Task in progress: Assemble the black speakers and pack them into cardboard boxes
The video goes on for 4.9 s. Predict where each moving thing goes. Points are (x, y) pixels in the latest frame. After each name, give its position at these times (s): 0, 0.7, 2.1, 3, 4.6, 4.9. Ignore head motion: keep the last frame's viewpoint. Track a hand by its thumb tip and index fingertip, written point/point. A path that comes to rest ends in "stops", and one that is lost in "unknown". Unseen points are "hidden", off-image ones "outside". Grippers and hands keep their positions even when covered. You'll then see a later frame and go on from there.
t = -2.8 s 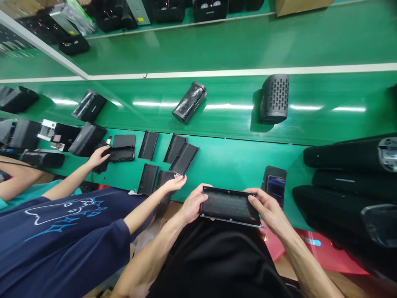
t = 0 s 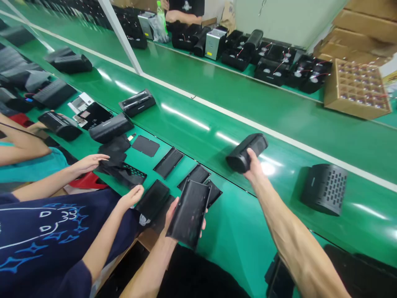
black speaker body: (247, 152) outside outside outside outside outside
black curved grille panel: (189, 213) (246, 260) hidden hidden hidden hidden
left hand: (173, 192)/(187, 198) (233, 234)/(259, 254) (118, 182)/(107, 223) outside/(275, 274) (236, 269)/(226, 230) (238, 265)/(227, 229)
right hand: (247, 150)/(247, 152) outside/(315, 262) outside/(304, 259) outside/(306, 277) outside/(277, 288) outside/(282, 297)

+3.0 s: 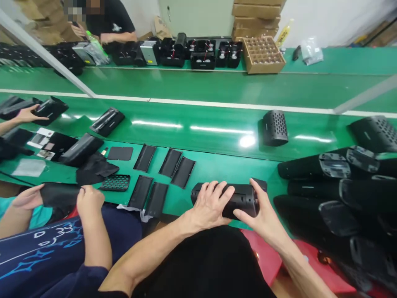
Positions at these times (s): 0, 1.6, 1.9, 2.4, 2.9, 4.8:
black speaker body: (226, 200) (225, 208) (225, 208) (221, 203) (218, 177) (237, 121)
black curved grille panel: hidden hidden hidden hidden (219, 176) (239, 119)
left hand: (232, 221)/(235, 190) (209, 199)/(203, 185) (210, 196)/(204, 184) (210, 192)/(204, 176) (205, 171)/(199, 162) unknown
right hand: (240, 211)/(253, 182) (243, 229)/(247, 204) (245, 226)/(248, 206) (239, 226)/(242, 203) (237, 197)/(236, 189) (188, 176)/(190, 178)

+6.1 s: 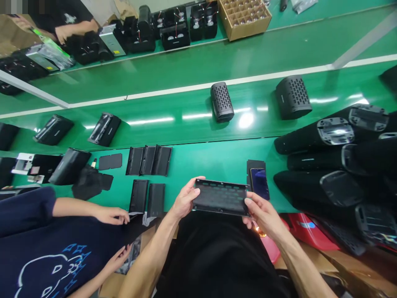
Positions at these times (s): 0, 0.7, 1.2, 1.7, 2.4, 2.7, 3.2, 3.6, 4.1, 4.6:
black curved grille panel: (220, 198) (219, 203) (217, 198) (219, 195) (220, 192) (217, 193) (227, 193) (244, 189) (230, 178) (226, 178)
left hand: (201, 190)/(204, 179) (203, 199)/(206, 180) (205, 201)/(207, 181) (205, 193)/(207, 182) (205, 193)/(206, 180) (206, 193)/(208, 181) (198, 189)/(197, 179) unknown
right hand: (244, 200)/(242, 199) (246, 196)/(243, 199) (245, 196)/(244, 199) (245, 191)/(247, 203) (244, 189)/(245, 202) (246, 189)/(247, 204) (239, 185)/(239, 196) (234, 179)/(235, 188) (242, 179)/(242, 192) (235, 172)/(233, 185)

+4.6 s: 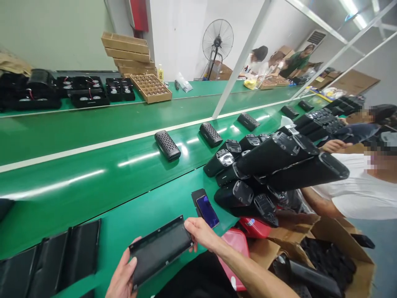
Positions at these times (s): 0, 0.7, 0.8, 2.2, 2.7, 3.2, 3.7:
black curved grille panel: (161, 250) (170, 256) stops
left hand: (136, 253)/(135, 241) (141, 267)/(147, 246) (141, 266)/(147, 246) (147, 269)/(151, 246) (148, 268)/(151, 246) (148, 267)/(152, 247) (147, 267)/(151, 252)
right hand: (182, 220)/(186, 233) (187, 232)/(193, 241) (187, 232)/(193, 241) (187, 234)/(195, 242) stops

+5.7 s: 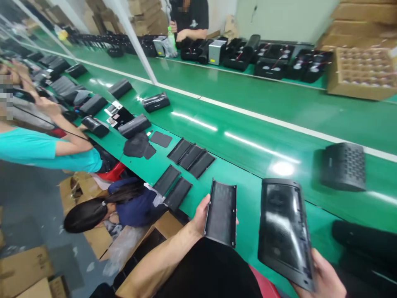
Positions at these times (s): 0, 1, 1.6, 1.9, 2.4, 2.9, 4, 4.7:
black speaker body: (285, 232) (245, 225) (242, 217) (250, 207) (272, 241) (272, 235) (271, 249) (267, 245)
left hand: (209, 193)/(236, 211) (243, 220)/(257, 202) (240, 211)/(260, 207) (243, 203)/(241, 191) (233, 223)/(237, 191) (234, 215)/(232, 194) (227, 220)/(224, 199) (236, 217)/(233, 200)
right hand: (293, 255)/(299, 227) (261, 237)/(283, 210) (253, 229)/(275, 204) (250, 236)/(297, 228) (273, 274)/(294, 247) (280, 257)/(287, 232) (273, 287)/(280, 243) unknown

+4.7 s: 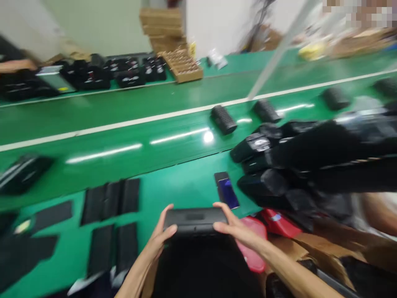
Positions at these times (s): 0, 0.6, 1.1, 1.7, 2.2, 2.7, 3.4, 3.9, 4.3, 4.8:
black speaker body: (195, 223) (201, 230) (199, 230) (197, 223) (196, 222) (199, 226) (198, 218) (178, 147) (183, 133) (183, 133)
black curved grille panel: hidden hidden hidden hidden hidden (199, 224) (199, 215) (180, 145) (186, 130) (186, 130)
left hand: (174, 223)/(172, 207) (179, 244)/(175, 214) (178, 239)/(174, 215) (175, 227)/(174, 211) (178, 231)/(173, 212) (175, 216)/(179, 217) (177, 217)/(173, 205) (158, 203)/(159, 199) (129, 226)/(135, 228) (113, 224)/(121, 226)

